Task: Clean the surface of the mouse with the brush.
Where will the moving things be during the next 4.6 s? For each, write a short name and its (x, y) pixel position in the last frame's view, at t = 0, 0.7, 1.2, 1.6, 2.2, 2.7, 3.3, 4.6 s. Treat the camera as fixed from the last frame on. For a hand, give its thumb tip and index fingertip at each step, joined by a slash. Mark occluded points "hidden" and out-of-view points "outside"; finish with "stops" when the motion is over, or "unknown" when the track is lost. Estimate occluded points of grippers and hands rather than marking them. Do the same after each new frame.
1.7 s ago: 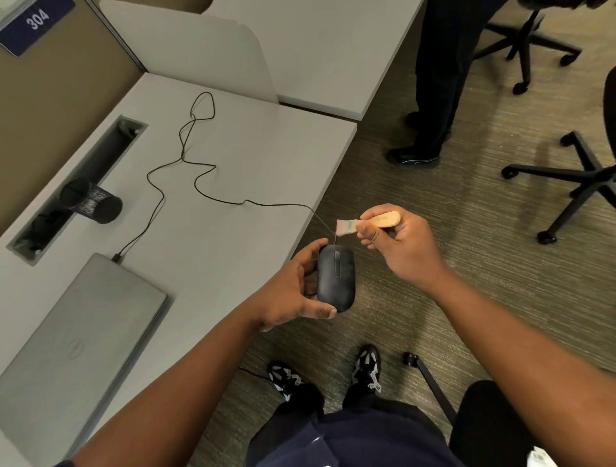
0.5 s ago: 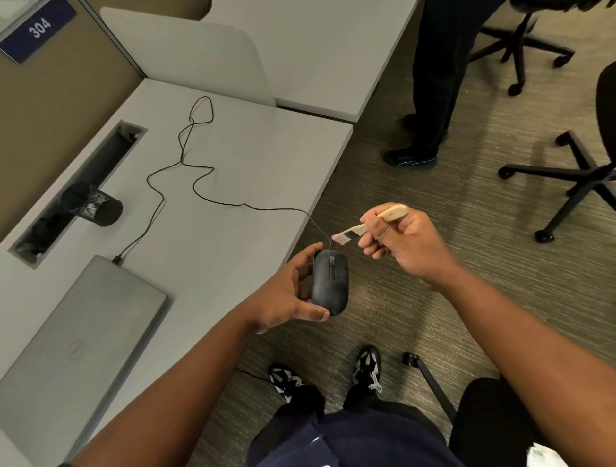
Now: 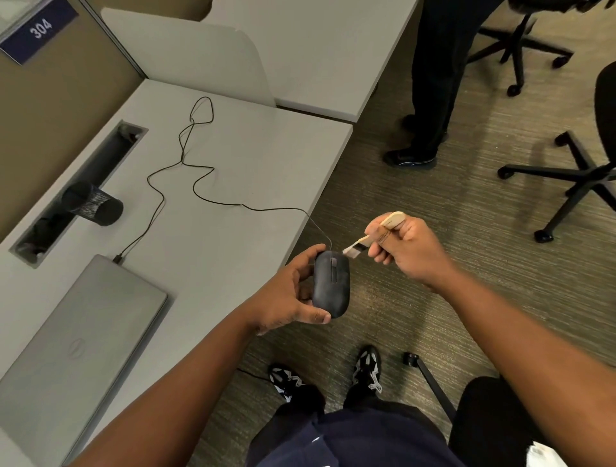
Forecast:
black wired computer mouse: (331, 284) (335, 289) (330, 288) (325, 281) (328, 270) (327, 272) (323, 268) (321, 268)
small wooden-handled brush: (373, 235) (364, 242) (358, 241) (373, 239) (364, 248) (376, 231) (352, 234) (352, 223)
left hand: (331, 322)/(330, 250) (332, 329)/(333, 256) (330, 325)/(330, 253) (326, 317)/(321, 246) (326, 308)/(320, 239) (326, 307)/(320, 238) (322, 304)/(315, 237) (323, 302)/(319, 233)
right hand: (370, 225)/(366, 232) (358, 236)/(356, 244) (357, 235)/(350, 240) (373, 237)/(364, 238) (369, 241)/(357, 248) (376, 227)/(367, 230) (348, 225)/(346, 233) (346, 230)/(342, 226)

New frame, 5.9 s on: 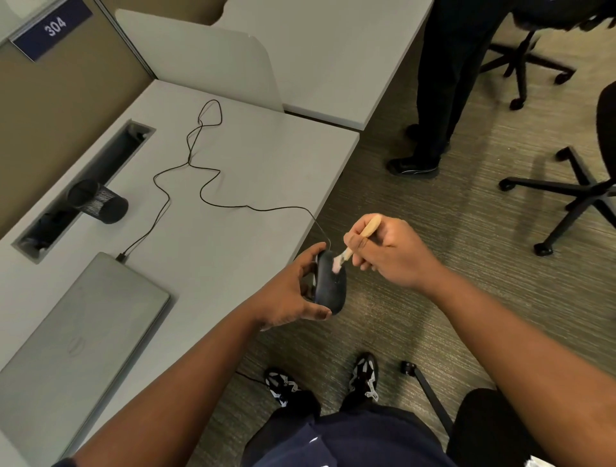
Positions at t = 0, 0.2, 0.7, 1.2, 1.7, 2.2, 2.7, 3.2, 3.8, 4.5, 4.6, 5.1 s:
small wooden-handled brush: (357, 243) (354, 246) (354, 249) (365, 244) (363, 241) (373, 226) (375, 230) (375, 235) (373, 232) (382, 227) (381, 233) (381, 235)
right hand: (345, 235)/(348, 242) (342, 239)/(346, 246) (342, 244)/(345, 250) (353, 233)/(356, 244) (356, 234)/(357, 242) (370, 222)/(365, 223) (374, 223)/(369, 230) (373, 229)/(368, 237) (372, 224)/(365, 230) (380, 219)/(374, 226) (378, 226)/(371, 233) (378, 228)/(373, 234)

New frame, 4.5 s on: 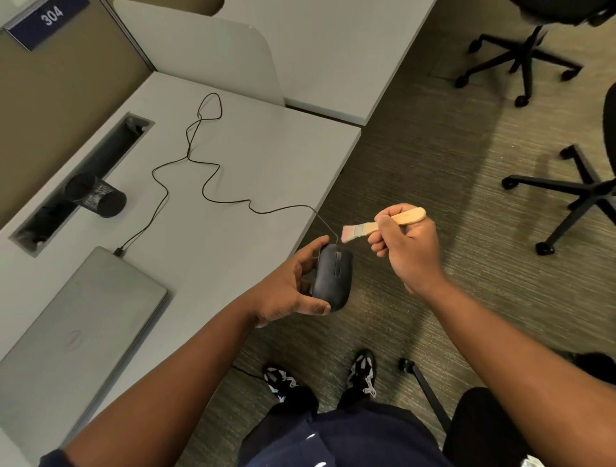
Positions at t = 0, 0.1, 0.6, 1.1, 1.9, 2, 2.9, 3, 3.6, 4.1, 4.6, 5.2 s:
black wired computer mouse: (333, 277) (331, 276) (335, 280) (337, 280) (337, 268) (337, 263) (325, 259) (327, 261) (322, 247) (324, 243) (318, 243) (315, 250)
small wooden-handled brush: (383, 224) (382, 231) (382, 233) (372, 235) (375, 228) (370, 233) (375, 245) (370, 236) (361, 255) (380, 252) (372, 251) (380, 255)
left hand: (330, 313)/(331, 242) (330, 310)/(329, 240) (332, 317)/(333, 245) (336, 316)/(336, 243) (341, 293)/(337, 233) (339, 278)/(333, 231) (315, 260)/(319, 232) (317, 260)/(321, 231) (311, 247)/(309, 223) (317, 246)/(311, 224) (313, 245)/(304, 222) (311, 255)/(294, 229)
right hand: (381, 217)/(375, 224) (379, 224)/(372, 231) (379, 225)/(373, 232) (372, 227)/(365, 235) (369, 223)/(364, 229) (364, 229)/(358, 234) (369, 245)/(363, 247) (364, 242)/(358, 242) (359, 259)/(351, 259) (382, 258)/(369, 256) (370, 255)/(364, 249) (378, 260)/(370, 257)

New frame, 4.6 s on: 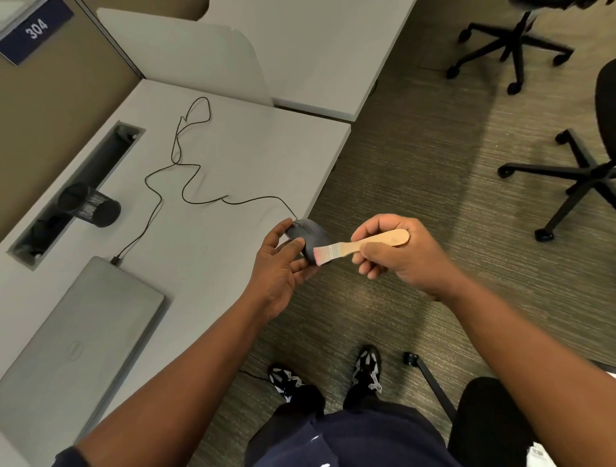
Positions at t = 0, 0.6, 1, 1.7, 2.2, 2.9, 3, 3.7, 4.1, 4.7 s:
black wired computer mouse: (310, 241) (307, 248) (305, 243) (308, 244) (310, 240) (314, 237) (317, 242) (327, 258) (321, 251) (310, 253)
small wooden-handled brush: (362, 246) (370, 250) (341, 265) (373, 232) (362, 239) (373, 217) (364, 229) (380, 210) (362, 231) (374, 214)
left hand: (304, 243)/(295, 221) (304, 253)/(285, 229) (307, 249)/(284, 228) (304, 248)/(285, 227) (307, 242)/(296, 226) (305, 239)/(307, 223) (308, 239)/(310, 224) (311, 253)/(322, 235) (304, 247)/(318, 233) (294, 253)/(313, 239)
right hand: (360, 250)/(354, 244) (368, 255)/(360, 252) (336, 267)/(328, 261) (366, 233)/(363, 229) (361, 229)/(356, 233) (374, 207)/(363, 215) (368, 214)/(356, 223) (382, 199)/(373, 207) (366, 216)/(357, 225) (376, 209)/(366, 211)

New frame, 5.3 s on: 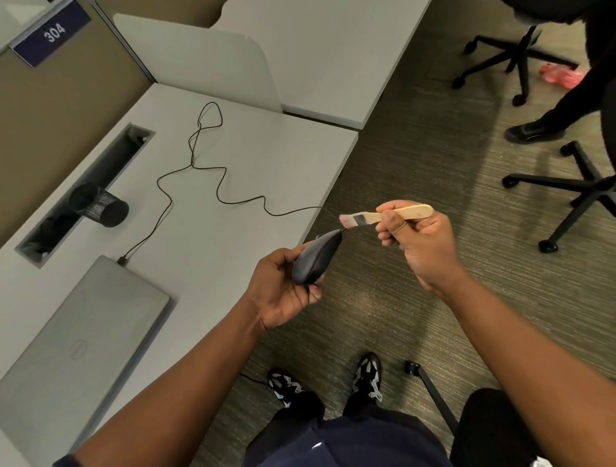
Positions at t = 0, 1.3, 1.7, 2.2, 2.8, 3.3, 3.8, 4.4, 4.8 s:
black wired computer mouse: (317, 257) (318, 248) (321, 249) (314, 245) (319, 244) (319, 240) (324, 248) (317, 242) (321, 243)
small wooden-handled brush: (386, 216) (356, 254) (388, 213) (362, 242) (388, 215) (360, 244) (385, 210) (361, 246) (384, 217)
left hand: (304, 258)/(324, 247) (308, 250)/(326, 241) (309, 250)/(328, 239) (302, 246)/(321, 237) (306, 246)/(324, 235) (308, 241)/(326, 232) (311, 246)/(330, 237) (307, 242)/(322, 232) (311, 240)/(330, 231)
right hand: (383, 215)/(376, 213) (360, 249)/(348, 250) (384, 212)/(378, 210) (364, 236)/(353, 238) (384, 214)/(377, 211) (365, 234)/(353, 238) (382, 208)/(375, 206) (361, 238)/(350, 240) (383, 212)/(375, 212)

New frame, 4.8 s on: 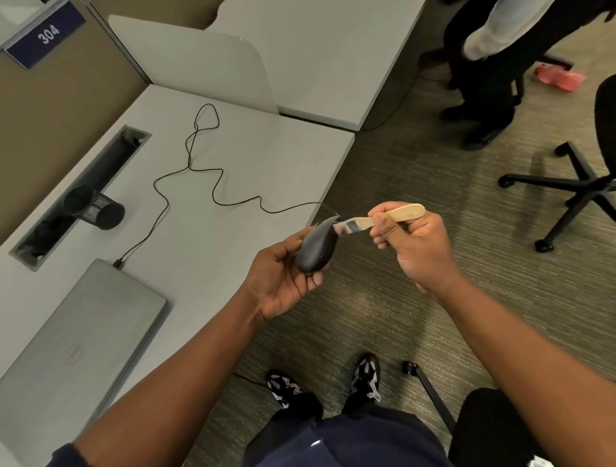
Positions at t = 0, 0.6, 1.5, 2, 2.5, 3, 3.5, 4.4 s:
black wired computer mouse: (317, 246) (315, 243) (314, 247) (315, 245) (325, 243) (322, 250) (324, 259) (321, 249)
small wooden-handled brush: (379, 220) (362, 244) (363, 240) (369, 224) (357, 242) (354, 253) (351, 234) (362, 257)
left hand: (307, 243)/(326, 233) (303, 241)/(319, 232) (301, 247)/(319, 236) (307, 250)/(309, 235) (332, 269)/(315, 224) (343, 288)/(312, 219) (343, 298)/(323, 221) (339, 290)/(318, 215)
right hand: (378, 215)/(371, 214) (363, 236)/(353, 240) (361, 237)/(352, 238) (366, 231)/(356, 215) (353, 249)/(344, 232) (350, 259)/(340, 243) (347, 237)/(335, 229) (364, 256)/(347, 256)

